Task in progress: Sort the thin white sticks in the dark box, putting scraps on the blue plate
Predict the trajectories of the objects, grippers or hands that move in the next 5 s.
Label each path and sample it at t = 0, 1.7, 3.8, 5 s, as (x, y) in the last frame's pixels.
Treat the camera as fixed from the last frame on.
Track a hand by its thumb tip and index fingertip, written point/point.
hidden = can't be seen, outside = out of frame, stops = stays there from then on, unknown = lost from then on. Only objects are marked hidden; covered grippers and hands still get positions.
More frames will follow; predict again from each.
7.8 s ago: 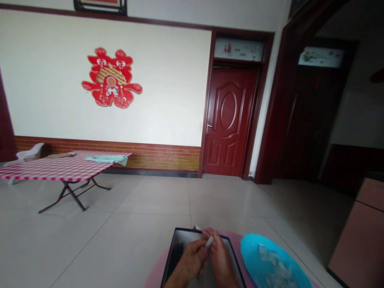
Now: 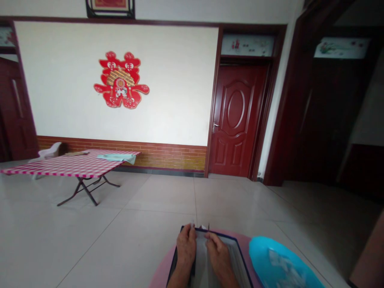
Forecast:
left hand: (195, 223)/(197, 228) (197, 224)/(197, 219) (199, 226)/(198, 224) (214, 237)/(216, 236)
right hand: (209, 239)/(204, 235) (201, 265)/(196, 266) outside/(284, 286) (218, 234)/(218, 228)

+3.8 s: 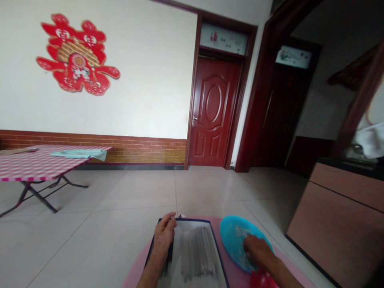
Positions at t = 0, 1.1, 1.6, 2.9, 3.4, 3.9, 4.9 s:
small black pen part: hidden hidden hidden hidden hidden (248, 250) (206, 230)
left hand: (176, 217)/(175, 215) (189, 224)/(192, 222) (190, 227)/(192, 227) (182, 223)/(182, 219) (183, 223)/(183, 220) (183, 223)/(182, 214) (189, 225)/(191, 222)
right hand: (252, 253)/(245, 251) (193, 220)/(193, 216) (192, 223)/(190, 219) (273, 279)/(271, 286) unknown

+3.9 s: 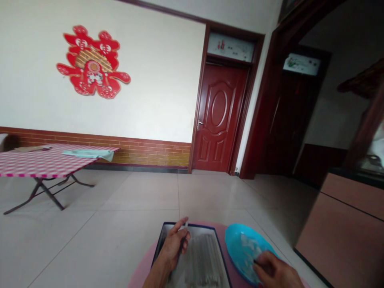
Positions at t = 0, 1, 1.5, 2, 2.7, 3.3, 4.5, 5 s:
translucent white pen tube: (182, 229) (187, 231) (189, 233) (189, 233) (190, 233) stops
small black pen part: (256, 262) (211, 237) (194, 228) (193, 229) hidden hidden hidden hidden
left hand: (189, 228)/(187, 219) (195, 231)/(195, 227) (195, 233)/(196, 229) (190, 236)/(195, 234) stops

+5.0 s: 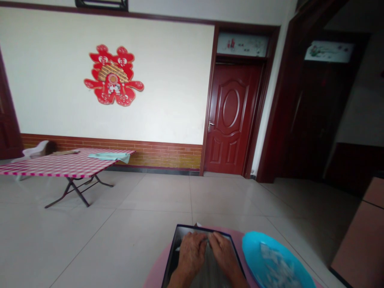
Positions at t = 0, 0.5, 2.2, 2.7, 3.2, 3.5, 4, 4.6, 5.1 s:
left hand: (202, 241)/(207, 239) (206, 238)/(209, 231) (209, 232)/(207, 227) (209, 234)/(211, 230) (211, 242)/(214, 238) (211, 244)/(216, 239) (211, 240)/(212, 251) (209, 240)/(213, 248) (209, 234)/(207, 250)
right hand: (211, 234)/(209, 245) (215, 229)/(209, 240) (242, 238)/(237, 235) (215, 231)/(213, 228) (217, 234)/(214, 231) (218, 234)/(214, 232) (213, 231)/(210, 226) (214, 228)/(208, 228) (211, 227)/(207, 227)

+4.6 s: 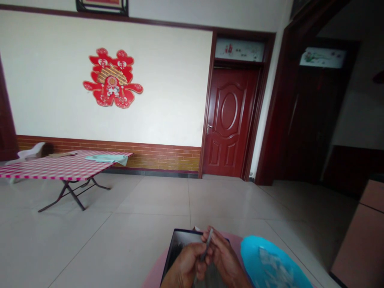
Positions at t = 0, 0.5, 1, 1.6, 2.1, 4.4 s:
translucent white pen tube: (208, 242) (205, 239) (205, 238) (207, 238) (210, 274) hidden
left hand: (207, 245)/(211, 253) (207, 239)/(204, 255) (200, 243)/(205, 248) (201, 248)/(205, 237) (199, 278)/(205, 287) (179, 254)/(183, 256)
right hand: (212, 232)/(206, 232) (209, 232)/(205, 231) (208, 234)/(204, 232) (209, 235)/(204, 232) (225, 223)/(224, 220) (289, 287)/(277, 287)

